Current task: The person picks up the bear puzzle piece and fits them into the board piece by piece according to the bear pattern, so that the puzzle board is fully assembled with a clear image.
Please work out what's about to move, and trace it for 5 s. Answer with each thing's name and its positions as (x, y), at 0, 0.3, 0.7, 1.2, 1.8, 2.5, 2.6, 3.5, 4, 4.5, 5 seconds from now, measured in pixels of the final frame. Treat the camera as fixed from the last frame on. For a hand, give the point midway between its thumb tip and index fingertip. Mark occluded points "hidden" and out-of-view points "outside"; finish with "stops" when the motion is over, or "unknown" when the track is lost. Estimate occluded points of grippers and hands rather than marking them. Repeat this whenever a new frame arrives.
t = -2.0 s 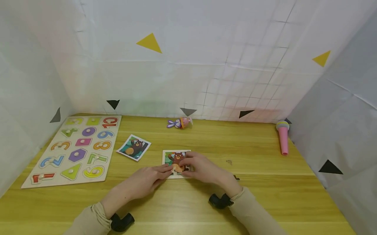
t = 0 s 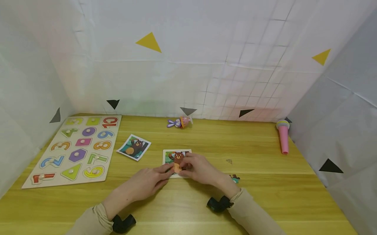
teal and brown puzzle piece: (234, 178) (234, 178) (234, 178) (234, 178) (234, 178) (234, 178) (234, 178) (234, 178) (232, 176) (231, 173) (228, 172)
right hand: (183, 173) (183, 173) (184, 172) (184, 172) (188, 173) (207, 169) (215, 169) (238, 179) (236, 176) (234, 175) (232, 173)

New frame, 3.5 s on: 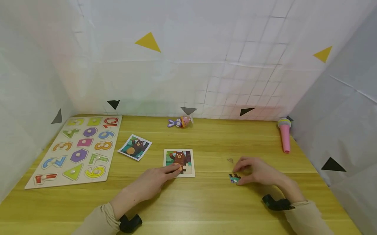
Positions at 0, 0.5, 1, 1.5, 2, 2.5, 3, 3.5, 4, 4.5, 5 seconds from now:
teal and brown puzzle piece: (235, 178) (233, 176) (231, 172) (229, 171) (227, 171) (214, 168) (192, 168) (188, 168) stops
left hand: (177, 175) (178, 175) (178, 175) (178, 175) (179, 175) (180, 175) (182, 176) (182, 176) (184, 176) (186, 178) (186, 178)
right hand: (239, 178) (237, 175) (235, 175) (233, 172) (232, 171) (220, 168) (197, 167) (192, 168) stops

